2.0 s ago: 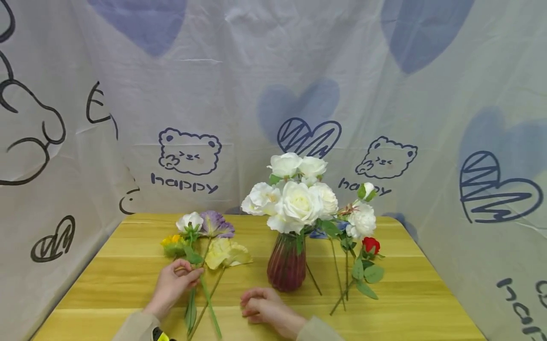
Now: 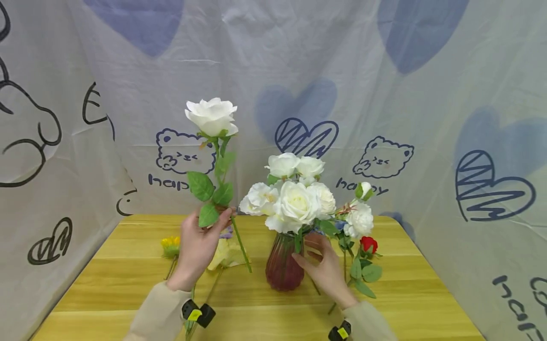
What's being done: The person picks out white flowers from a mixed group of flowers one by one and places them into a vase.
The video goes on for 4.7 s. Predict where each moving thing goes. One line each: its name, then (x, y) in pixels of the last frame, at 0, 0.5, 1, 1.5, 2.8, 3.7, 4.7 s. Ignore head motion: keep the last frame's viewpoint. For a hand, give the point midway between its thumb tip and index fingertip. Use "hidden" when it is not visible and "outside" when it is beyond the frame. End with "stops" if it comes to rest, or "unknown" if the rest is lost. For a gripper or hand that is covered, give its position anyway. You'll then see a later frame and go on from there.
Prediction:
white rose with long leafy stem: (219, 169) (206, 155) (183, 153) (233, 161) (255, 183) (264, 178) (261, 192)
left hand: (231, 207) (239, 196) (238, 190) (254, 195) (267, 215) (266, 195) (266, 205)
right hand: (297, 241) (290, 235) stops

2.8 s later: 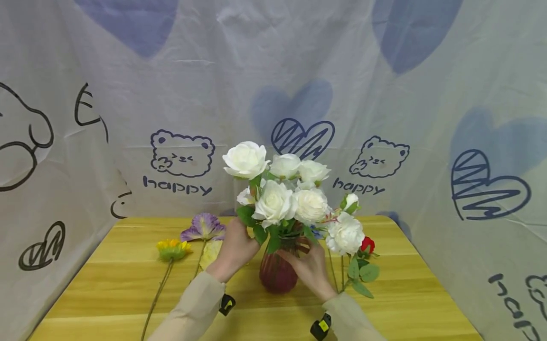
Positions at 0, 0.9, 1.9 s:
left hand: (263, 216) (262, 197) (262, 206)

